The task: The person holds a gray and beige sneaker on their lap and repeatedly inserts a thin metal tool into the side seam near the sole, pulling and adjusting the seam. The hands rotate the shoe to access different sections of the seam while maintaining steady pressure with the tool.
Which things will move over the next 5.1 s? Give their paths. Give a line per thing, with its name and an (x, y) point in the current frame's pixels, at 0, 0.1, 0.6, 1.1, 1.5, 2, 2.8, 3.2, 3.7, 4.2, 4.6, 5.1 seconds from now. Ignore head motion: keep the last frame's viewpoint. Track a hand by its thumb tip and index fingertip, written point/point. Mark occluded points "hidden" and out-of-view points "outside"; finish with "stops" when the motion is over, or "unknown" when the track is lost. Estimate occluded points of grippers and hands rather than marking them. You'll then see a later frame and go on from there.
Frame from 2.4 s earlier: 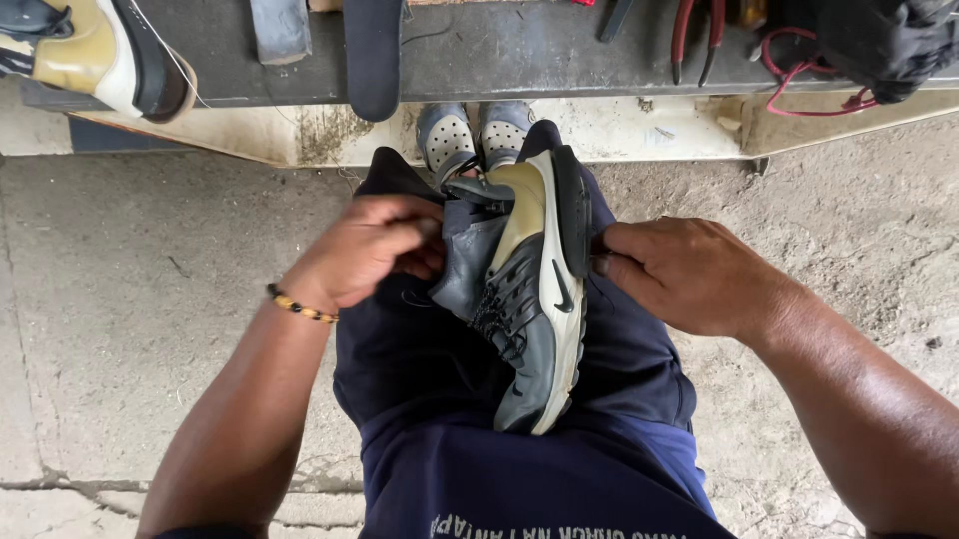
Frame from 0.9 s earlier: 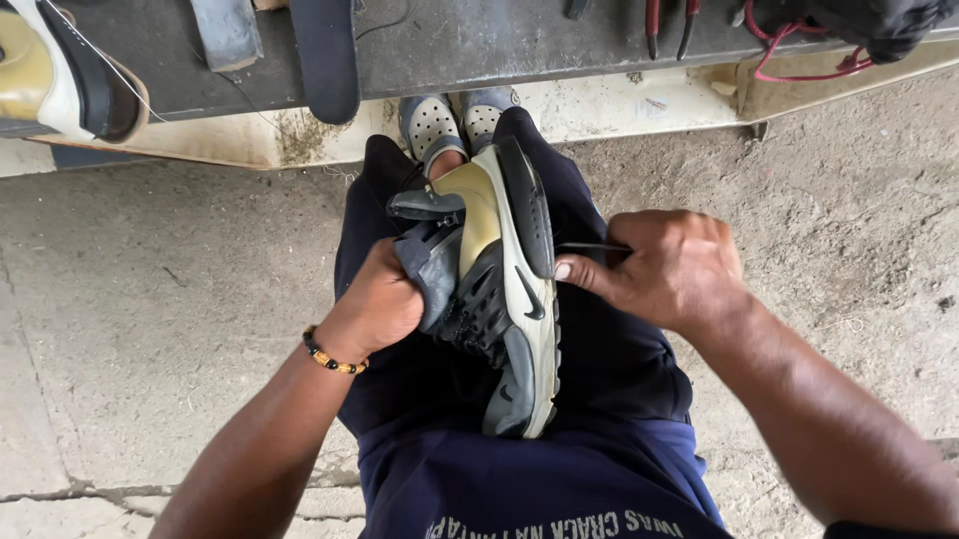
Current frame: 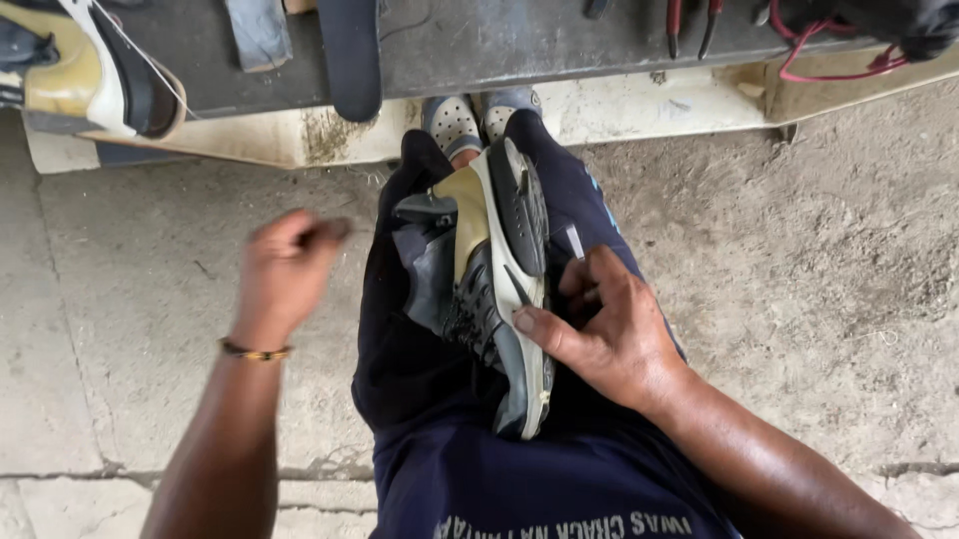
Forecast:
gray and beige sneaker: (489, 277) (494, 274) (495, 275) (496, 275) (491, 274) (492, 272) (487, 276) (485, 274) (493, 267) (504, 267) stops
thin metal stitching awl: (580, 255) (574, 254) (597, 249) (610, 267) (591, 240) (597, 265) (581, 243) (573, 232) (643, 227) (612, 282) (602, 281) (582, 264)
dark stitching thread: hidden (360, 245) (359, 253) (350, 211) (359, 217) (359, 219) (624, 230) (613, 228) (600, 226) (585, 224) (585, 224) hidden
left hand: (351, 226)/(337, 248) (339, 238)/(318, 269) (322, 253)/(319, 276) (390, 265)/(391, 267) (414, 277)/(414, 282) (420, 286)/(418, 281) (417, 281)/(426, 273) (402, 272)/(388, 279) (403, 234)/(425, 220) (483, 292)/(494, 239) (485, 291)/(497, 237) (495, 287)/(507, 227)
right hand: (526, 317)/(572, 300) (532, 314)/(576, 302) (613, 255)/(600, 243) (628, 281)/(605, 260) (614, 246)/(589, 231) (603, 270)/(590, 258) unknown

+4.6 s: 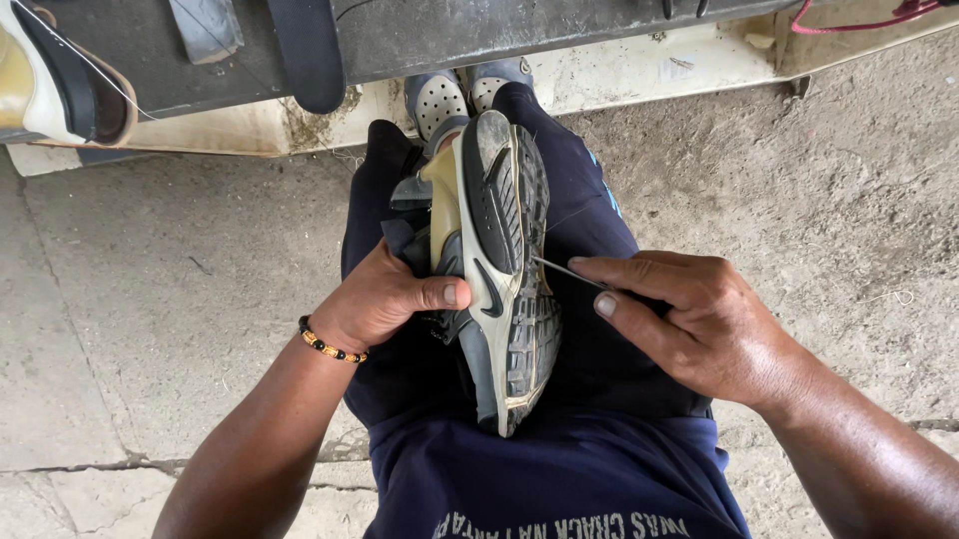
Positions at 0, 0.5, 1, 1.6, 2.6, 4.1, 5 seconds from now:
gray and beige sneaker: (490, 266) (488, 260) (467, 261) (414, 247) (403, 248) (406, 249) (363, 259)
thin metal stitching awl: (593, 281) (570, 263) (551, 258) (522, 249) (512, 247) (557, 231) (489, 265)
dark stitching thread: (572, 217) hidden hidden hidden hidden hidden (532, 195)
left hand: (469, 295)/(481, 232) (478, 292)/(490, 223) (474, 292)/(482, 223) (372, 319)/(343, 257) (190, 270)/(202, 270) (403, 274)/(393, 256) (280, 274)/(271, 304)
right hand: (605, 302)/(576, 266) (616, 289)/(575, 258) (549, 266)/(543, 262) (532, 257)/(508, 240) (524, 257)/(510, 234) (509, 282)/(589, 251) (508, 284)/(488, 269)

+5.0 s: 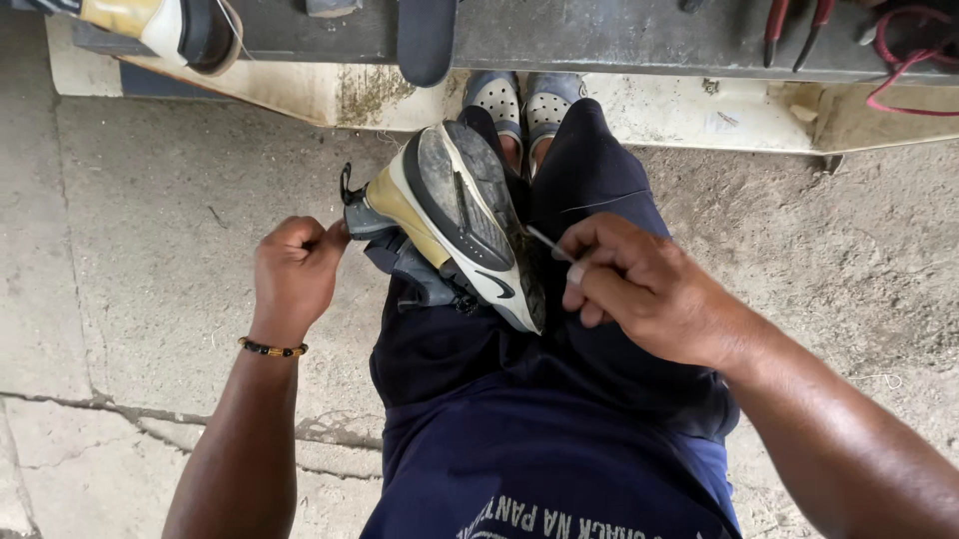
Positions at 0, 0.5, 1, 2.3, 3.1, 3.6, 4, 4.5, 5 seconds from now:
gray and beige sneaker: (454, 225) (454, 225) (462, 219) (468, 222) (454, 216) (462, 216) (470, 219) (482, 217) (487, 218)
thin metal stitching awl: (566, 255) (598, 250) hidden (589, 275) (536, 256) (556, 251) (565, 240) (576, 244) (572, 249)
dark stitching thread: (599, 202) (550, 238) (615, 218) (603, 217) hidden hidden (347, 263) (358, 232) hidden
left hand: (339, 230)/(324, 256) (291, 241)/(286, 276) (390, 253)/(402, 245) (464, 287)/(475, 243) (466, 289)/(475, 270) (474, 294)/(466, 234) (330, 277)/(331, 267) (321, 224)/(327, 220) (407, 237)/(419, 237)
right hand: (584, 274)/(562, 259) (608, 257)/(592, 254) (661, 259)/(683, 306) (600, 290)/(575, 254) (553, 262)/(535, 256) (564, 255)/(563, 250) (577, 254)/(560, 230) (592, 250)/(587, 233) (562, 266)/(584, 246)

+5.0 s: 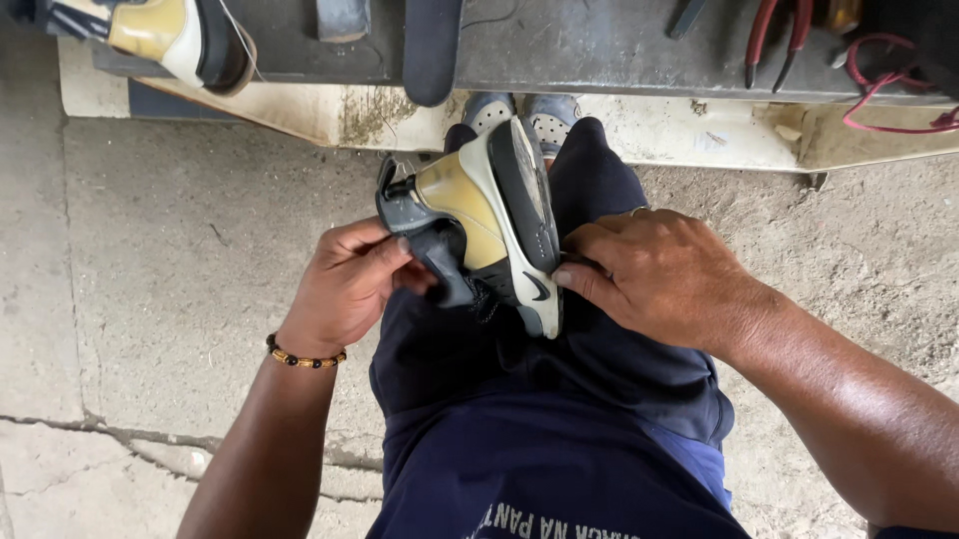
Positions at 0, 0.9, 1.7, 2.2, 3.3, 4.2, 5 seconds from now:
gray and beige sneaker: (489, 228) (475, 250) (476, 243) (459, 230) (487, 233) (499, 227) (461, 230)
thin metal stitching awl: (569, 258) (558, 279) (576, 285) (555, 260) (568, 266) (601, 261) (570, 268)
left hand: (412, 247)/(423, 247) (449, 279)/(467, 258) (496, 317)/(494, 247) (500, 283)/(483, 267) (446, 267)/(464, 249) (477, 260)/(458, 277) (340, 241)/(322, 269)
right hand: (560, 273)/(581, 255) (551, 299)/(581, 285) (578, 285)/(556, 280) (561, 277)/(556, 259) (568, 283)/(580, 268) (568, 277)/(626, 271) (582, 282)/(560, 284)

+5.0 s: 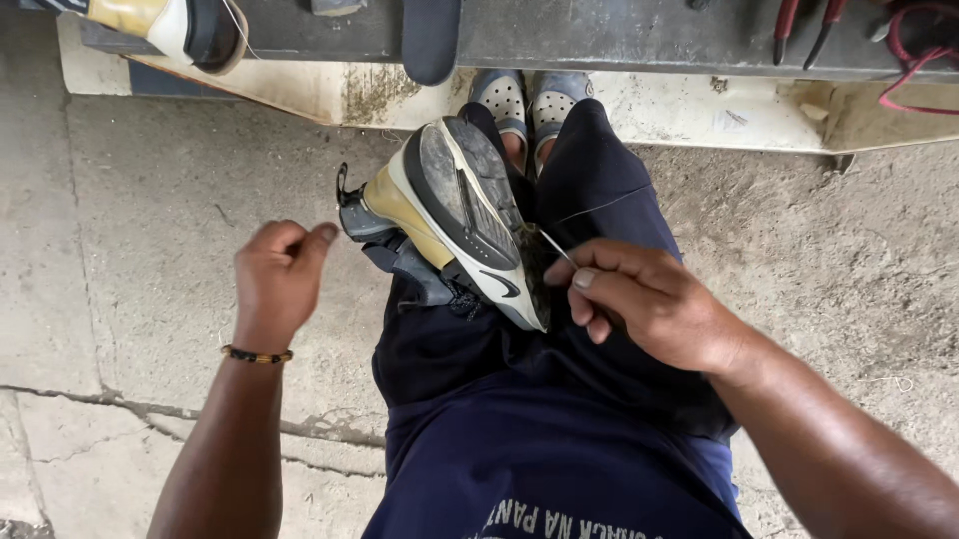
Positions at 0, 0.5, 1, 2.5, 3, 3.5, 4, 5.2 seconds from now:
gray and beige sneaker: (454, 222) (454, 222) (456, 212) (483, 229) (529, 261) (540, 244) (549, 243) (552, 270)
thin metal stitching awl: (571, 260) (594, 246) hidden (712, 288) (649, 331) (637, 313) (636, 292) (632, 261)
dark stitching thread: (596, 208) (341, 250) (579, 218) (591, 224) hidden hidden hidden hidden
left hand: (336, 228)/(318, 256) (261, 235)/(260, 275) (394, 261)/(387, 258) (488, 339)/(463, 252) (515, 301)/(526, 247) (520, 292)/(532, 248) (543, 307)/(554, 259) (498, 256)/(485, 266)
right hand: (583, 276)/(560, 278) (610, 247)/(591, 237) unknown

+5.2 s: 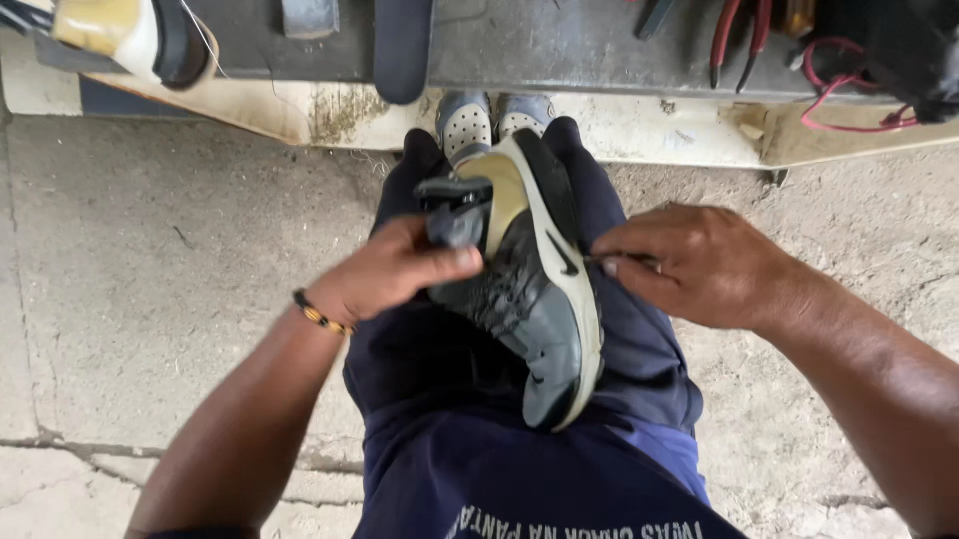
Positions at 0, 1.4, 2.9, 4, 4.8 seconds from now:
gray and beige sneaker: (524, 269) (534, 285) (511, 258) (508, 261) (499, 256)
thin metal stitching awl: (599, 259) (608, 292) (608, 269) (826, 297) outside
dark stitching thread: hidden hidden (608, 243) (679, 260) (371, 176)
left hand: (473, 257)/(460, 268) (491, 260)/(505, 231) (371, 199)/(359, 196) (396, 232)/(403, 219) (405, 245)/(418, 219)
right hand: (612, 270)/(595, 249) (602, 301)/(609, 322) (589, 305)/(592, 296) (826, 324)/(780, 295) outside/(949, 228)

